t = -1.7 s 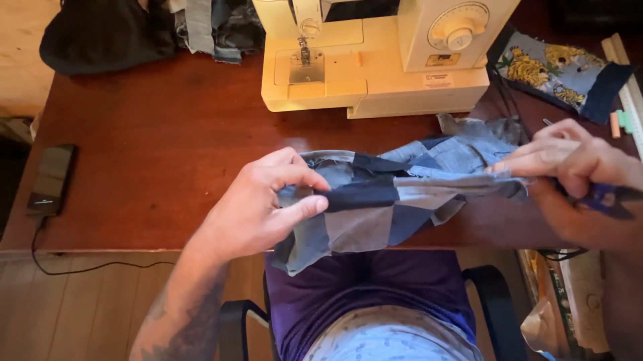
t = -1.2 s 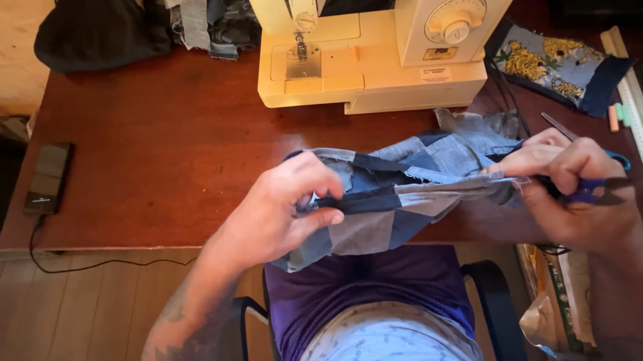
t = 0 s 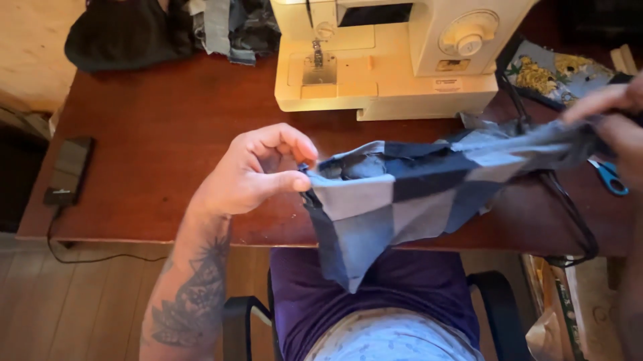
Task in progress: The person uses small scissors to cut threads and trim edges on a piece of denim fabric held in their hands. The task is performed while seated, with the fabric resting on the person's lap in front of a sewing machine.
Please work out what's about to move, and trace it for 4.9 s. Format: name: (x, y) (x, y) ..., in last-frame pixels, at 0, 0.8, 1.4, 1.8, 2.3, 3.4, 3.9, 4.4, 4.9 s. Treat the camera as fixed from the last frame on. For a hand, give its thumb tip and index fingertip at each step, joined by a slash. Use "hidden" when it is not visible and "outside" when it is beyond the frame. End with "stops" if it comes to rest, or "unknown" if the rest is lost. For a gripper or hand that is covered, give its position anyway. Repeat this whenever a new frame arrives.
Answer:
patchwork denim fabric: (422, 189) (440, 189) (446, 188) (446, 185) (445, 191) (445, 180) (444, 183) (446, 182) (454, 185)
purple thread snips: hidden (463, 202) (447, 192) (444, 207) (431, 181) (409, 221) (408, 225) (402, 223) (444, 176)
left hand: (310, 183)/(312, 160) (356, 197)/(357, 179) (356, 200)/(359, 199) (372, 210)/(358, 228) (365, 214)/(368, 238) (378, 214)/(380, 233) (379, 216)/(378, 233) (380, 217)/(378, 225) (383, 216)/(378, 225)
right hand: (594, 121)/(567, 123) (415, 201)/(463, 195) (382, 225)/(429, 210) (377, 222)/(423, 214) (387, 219)/(418, 203) (421, 237)/(411, 205) (418, 238)/(408, 210) (428, 241)/(405, 212) (397, 211)/(438, 203)

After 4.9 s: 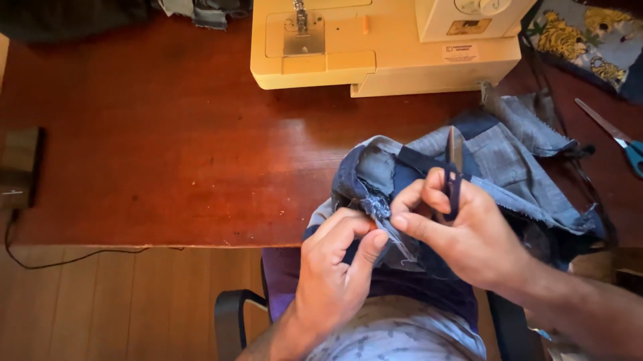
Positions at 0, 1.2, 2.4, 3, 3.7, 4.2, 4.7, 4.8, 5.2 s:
purple thread snips: (453, 175) (452, 172) (452, 179) (423, 232) (408, 237) (400, 239) (398, 240) (414, 226) (457, 191)
left hand: (382, 233)/(375, 239) (365, 220)/(372, 236) (375, 237)/(382, 241) (375, 233)/(379, 245) (379, 231)/(376, 251) (373, 229)/(368, 249) (372, 231)/(368, 251) (371, 230)/(366, 251) (381, 234)/(375, 243)
right hand: (397, 217)/(446, 209) (391, 215)/(437, 205) (396, 230)/(436, 214) (434, 256)/(425, 211) (424, 257)/(406, 225) (418, 256)/(401, 229) (417, 256)/(399, 233) (429, 245)/(419, 218) (392, 226)/(446, 214)

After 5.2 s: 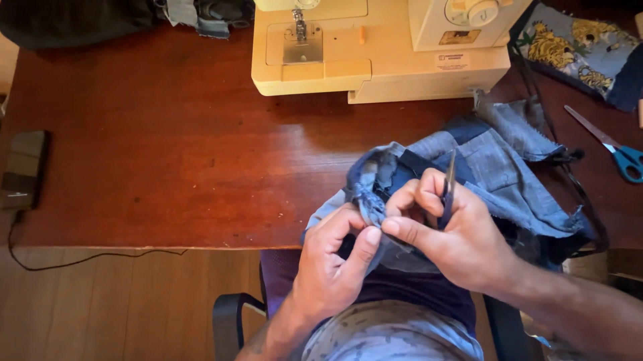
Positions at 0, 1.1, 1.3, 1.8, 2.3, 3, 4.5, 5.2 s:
purple thread snips: (448, 191) (454, 202) (465, 194) (470, 197) (457, 190) (432, 243) (410, 238) (428, 195)
left hand: (376, 231)/(370, 241) (377, 226)/(365, 252) (367, 229)/(368, 249) (395, 224)/(377, 239) (378, 224)/(377, 236) (388, 234)/(387, 239) (397, 234)/(396, 243) (390, 232)/(389, 236)
right hand: (387, 225)/(438, 213) (396, 221)/(443, 216) (407, 209)/(448, 212) (404, 213)/(447, 213) (397, 205)/(440, 206) (437, 268)/(443, 227) (411, 260)/(420, 236) (431, 200)/(444, 215)

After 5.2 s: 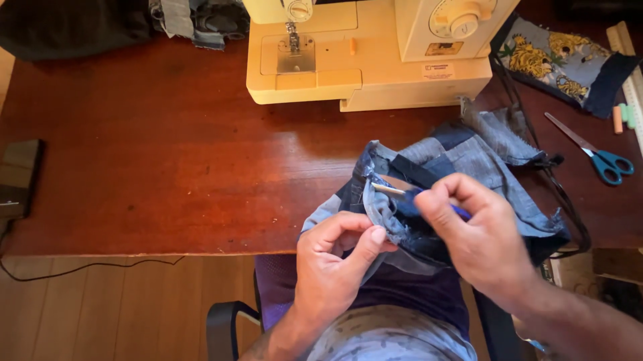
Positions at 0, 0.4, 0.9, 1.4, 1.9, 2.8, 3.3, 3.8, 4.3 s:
purple thread snips: (417, 196) (416, 177) (418, 175) (412, 175) (423, 164) (412, 179) (435, 212) (423, 246) (409, 236)
left hand: (381, 231)/(380, 235) (377, 235)/(365, 233) (380, 222)/(370, 232) (376, 224)/(367, 241) (363, 209)/(355, 224) (376, 229)/(367, 249) (370, 219)/(375, 241) (378, 221)/(389, 235) (379, 222)/(384, 239)
right hand: (420, 200)/(432, 215) (413, 212)/(387, 213) (389, 221)/(392, 219) (389, 223)/(400, 231) (403, 214)/(407, 218) (403, 229)/(415, 234) (430, 243)/(442, 178) (418, 267)/(416, 227) (410, 254)/(417, 221)

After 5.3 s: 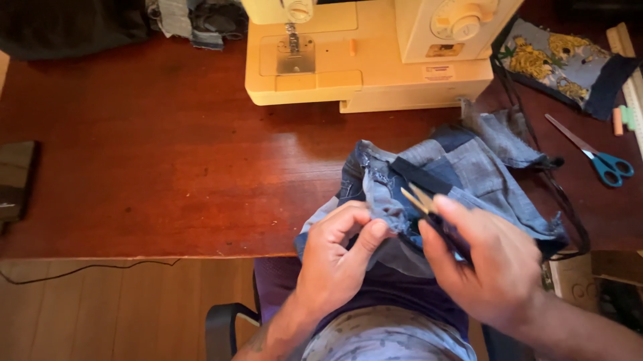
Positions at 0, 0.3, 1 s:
patchwork denim fabric: (435, 199) (460, 214) (466, 217)
purple thread snips: (434, 216) (458, 207) (463, 213)
left hand: (385, 220)/(390, 237) (275, 156)/(276, 153) (145, 134)/(113, 120)
right hand: (424, 226)/(445, 202) (446, 205)/(452, 183) (451, 214)/(454, 191)

